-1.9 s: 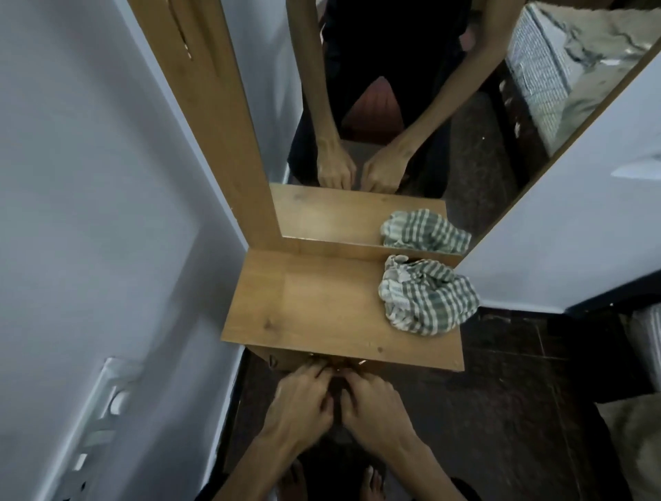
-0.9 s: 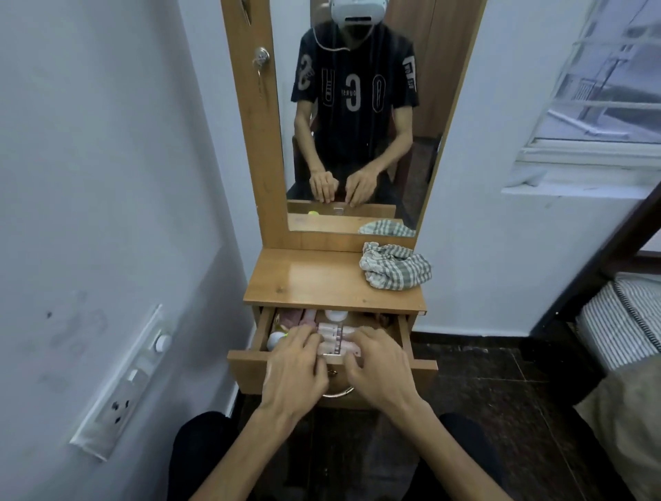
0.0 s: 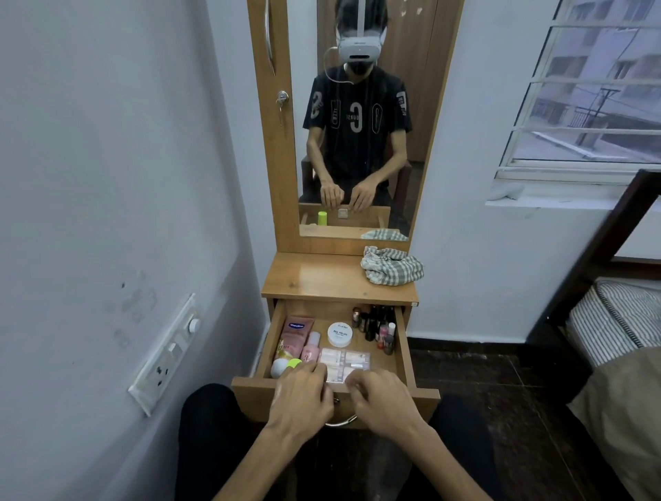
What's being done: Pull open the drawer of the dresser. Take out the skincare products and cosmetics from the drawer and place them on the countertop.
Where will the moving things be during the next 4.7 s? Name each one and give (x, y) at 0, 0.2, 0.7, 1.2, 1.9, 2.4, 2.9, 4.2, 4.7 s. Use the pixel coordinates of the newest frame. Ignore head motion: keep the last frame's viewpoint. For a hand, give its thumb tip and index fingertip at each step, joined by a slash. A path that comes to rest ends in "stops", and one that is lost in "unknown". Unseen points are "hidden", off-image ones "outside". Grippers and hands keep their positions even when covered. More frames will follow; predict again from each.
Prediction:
clear pink cosmetics case: (344, 365) (344, 365) (344, 365) (340, 377) (336, 362) (335, 301) (299, 258) (285, 228) (285, 228)
left hand: (331, 378)/(329, 378) (330, 385)/(329, 385) (329, 366)/(326, 370) (308, 347)/(313, 349) (309, 348)/(311, 349) (301, 324)/(307, 319) (289, 286)/(285, 269) (279, 284)/(275, 271) (296, 340)/(299, 336)
right hand: (349, 382)/(343, 381) (348, 390)/(344, 392) (356, 374)/(354, 372) (347, 379)/(372, 365) (354, 363)/(356, 365) (360, 307)/(361, 311) (320, 264)/(319, 270) (325, 280)/(323, 280) (313, 343)/(327, 356)

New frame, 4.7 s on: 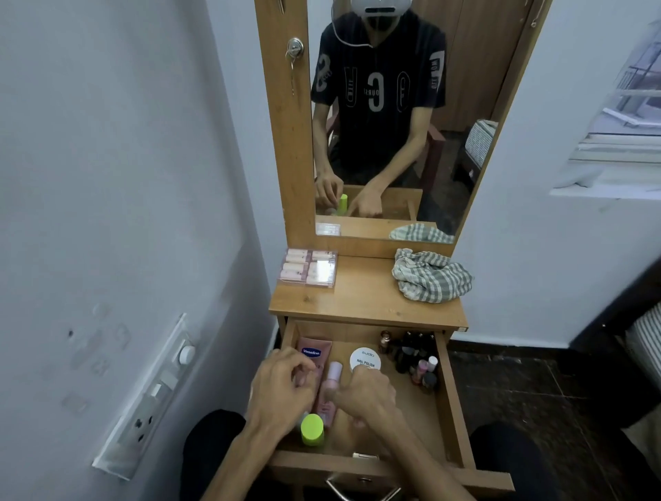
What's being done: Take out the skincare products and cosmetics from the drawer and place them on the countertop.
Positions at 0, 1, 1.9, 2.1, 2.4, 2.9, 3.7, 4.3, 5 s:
pink Vaseline tube: (311, 364) (306, 368) (299, 272) (287, 258) (276, 258) stops
small pink bottle: (329, 393) (329, 393) (329, 393) (329, 393) (329, 393) (339, 399) (296, 270) stops
left hand: (311, 378)/(315, 374) (294, 381)/(304, 367) (299, 322)/(288, 293) (289, 300)/(282, 273) (289, 296)/(281, 268) (293, 291)/(277, 264) (287, 295)/(278, 267) (281, 307)/(253, 278) (292, 359)/(300, 343)
right hand: (332, 376)/(348, 390) (297, 369)/(308, 390) (284, 291)/(306, 281) (274, 273)/(299, 271) (288, 292)/(303, 293) (342, 392)/(351, 386) (304, 283)/(302, 272) (340, 307)/(333, 294) (361, 375)/(358, 355)

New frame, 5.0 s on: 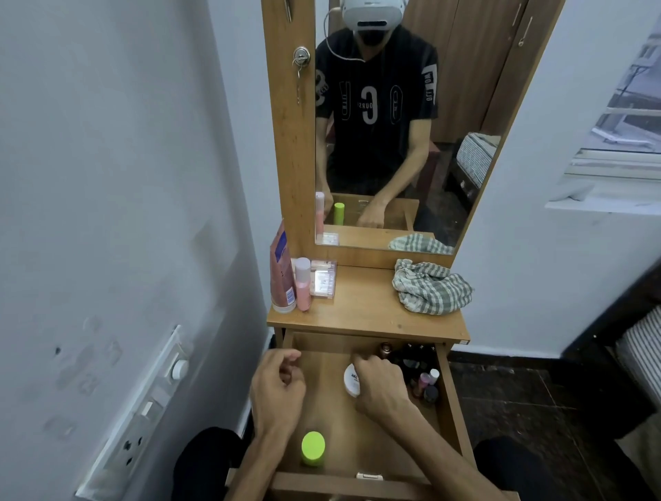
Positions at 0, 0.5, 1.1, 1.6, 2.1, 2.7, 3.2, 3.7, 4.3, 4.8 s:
round white jar: (354, 380) (329, 306) (322, 309) stops
lime green bottle: (313, 448) (313, 448) (313, 448) (311, 450) (314, 336) (296, 305) stops
tall black bottle: (404, 373) (404, 373) (404, 373) (404, 373) (404, 373) (404, 373) (404, 373) (404, 373) (408, 370) (389, 370)
left hand: (292, 373)/(300, 356) (293, 376)/(301, 357) (287, 373)/(295, 353) (290, 376)/(301, 363) (288, 368)/(296, 357) (288, 374)/(294, 358) (289, 375)/(297, 359) (378, 369)/(384, 355) (417, 375)/(409, 363) (393, 372)/(385, 361)
right hand: (362, 389)/(359, 369) (317, 317)/(333, 290) (340, 337)/(347, 308) (328, 463)/(302, 439) (311, 345)/(312, 330) (287, 310)/(297, 293) (305, 326)/(314, 299) (424, 370)/(422, 354) (428, 383)/(438, 384) (426, 397)/(439, 403)

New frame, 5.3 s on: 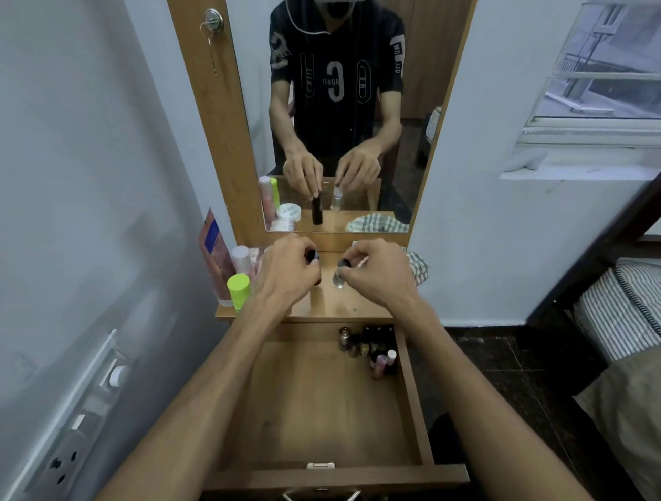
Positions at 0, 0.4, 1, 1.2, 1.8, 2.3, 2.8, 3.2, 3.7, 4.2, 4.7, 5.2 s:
tall black bottle: (312, 263) (309, 249) (311, 245) (312, 239) stops
silvery nail polish with dark cap: (341, 274) (324, 249) (324, 243) stops
red nail polish with pink cap: (379, 366) (379, 366) (379, 366) (379, 366) (379, 360) (346, 324) (314, 263) (309, 253) stops
dark nail polish with white cap: (390, 361) (390, 361) (390, 361) (390, 361) (391, 356) (376, 339) (328, 260) (323, 255) stops
brown nail polish with grey cap: (354, 344) (354, 344) (354, 344) (354, 344) (354, 344) (354, 344) (354, 344) (354, 344) (354, 343) (354, 343) (355, 349) (342, 320)
dark nail polish with black cap: (374, 354) (374, 354) (374, 354) (374, 354) (374, 354) (374, 354) (374, 354) (374, 354) (374, 354) (375, 356) (379, 362) (368, 322)
left hand: (311, 260)/(315, 255) (302, 237)/(306, 234) (306, 235)/(310, 223) (327, 265)/(328, 264) (387, 363)/(384, 355) (350, 325)/(346, 321) (311, 252)/(311, 250) (313, 247)/(309, 247) (349, 317)/(348, 315) (357, 341)/(352, 337) (362, 346)/(355, 337) (346, 321)/(334, 312)
right hand: (340, 270)/(343, 267) (327, 247)/(327, 247) (344, 255)/(339, 248) (363, 287)/(360, 286) (384, 355)/(390, 354) (371, 336)/(381, 333) (333, 254)/(336, 259) (324, 250)/(332, 253) (373, 321)/(374, 322) (375, 346)/(376, 339) (379, 354)/(382, 351) (368, 308)/(372, 305)

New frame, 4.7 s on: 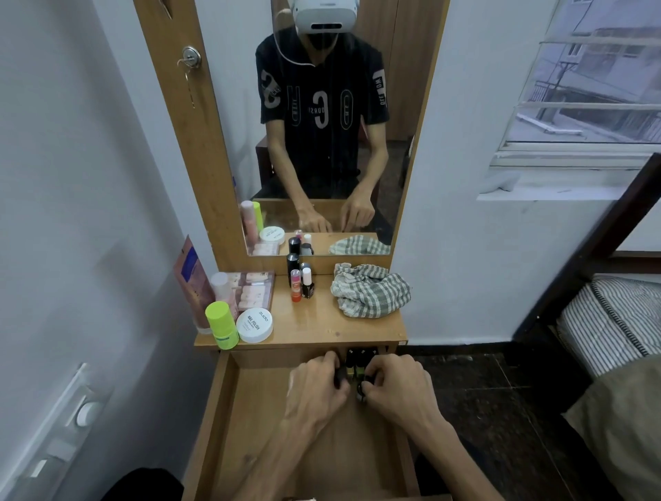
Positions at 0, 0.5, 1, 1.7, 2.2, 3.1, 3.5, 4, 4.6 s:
brown nail polish with grey cap: (340, 375) (323, 347) (298, 293) stops
dark nail polish with black cap: (362, 389) (349, 350) (313, 297) stops
nail polish with metallic cap: (328, 361) (328, 361) (328, 361) (328, 361) (328, 363) (316, 363) (287, 303) stops
yellow nail polish with black cap: (351, 365) (351, 365) (351, 365) (351, 365) (353, 363) (340, 376) (316, 306) (307, 302) (309, 303)
left hand: (345, 373)/(338, 363) (327, 349)/(315, 340) (302, 294)/(294, 284) (321, 325)/(313, 328) (334, 363)/(331, 352) (324, 369)/(318, 360) (290, 308)/(294, 298) (287, 299)/(292, 287) (353, 369)/(355, 361)
right hand: (362, 381)/(365, 378) (349, 334)/(353, 331) (315, 287)/(312, 286) (345, 332)/(346, 330) (347, 356)/(347, 353) (343, 364)/(341, 357) (320, 297)/(311, 284) (314, 295)/(304, 277) (376, 364)/(376, 360)

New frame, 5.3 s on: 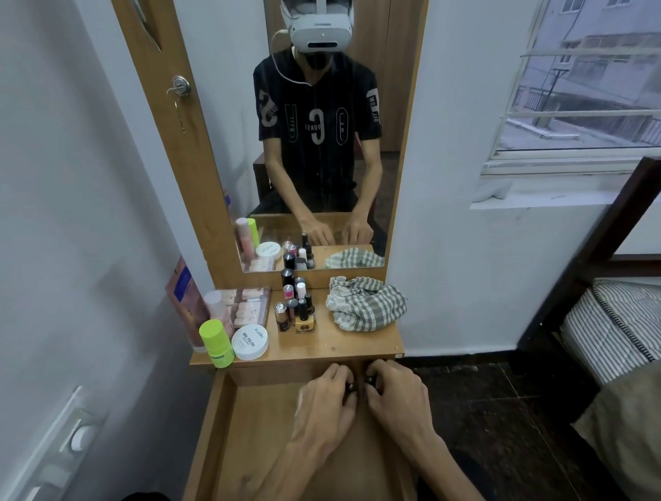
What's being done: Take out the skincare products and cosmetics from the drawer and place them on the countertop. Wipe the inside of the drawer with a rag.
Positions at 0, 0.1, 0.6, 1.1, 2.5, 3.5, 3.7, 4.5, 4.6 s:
green checkered rag: (366, 304) (366, 304) (366, 304) (366, 304) (366, 304) (352, 300) (370, 326) (327, 389) (303, 393)
green nail polish with black cap: (349, 388) (338, 391) (291, 338) (289, 327) stops
beige nail polish with black cap: (371, 382) (367, 385) (327, 342) (303, 328) (305, 320) stops
brown lip gloss with black cap: hidden hidden (372, 446) (372, 446) (323, 362) (307, 338) stops
left hand: (355, 393)/(352, 384) (348, 395)/(342, 388) (292, 331)/(286, 324) (289, 317)/(288, 306) (290, 407)/(294, 402) (278, 432)/(281, 429) (248, 428)/(256, 421) (218, 429)/(225, 417) (216, 422)/(223, 413)
right hand: (367, 383)/(367, 379) (362, 389)/(364, 385) (332, 333)/(327, 321) (310, 322)/(301, 310) (320, 367)/(324, 367) (360, 323)/(350, 302) (380, 325)/(375, 325) (314, 379)/(353, 370) (305, 383)/(321, 376)

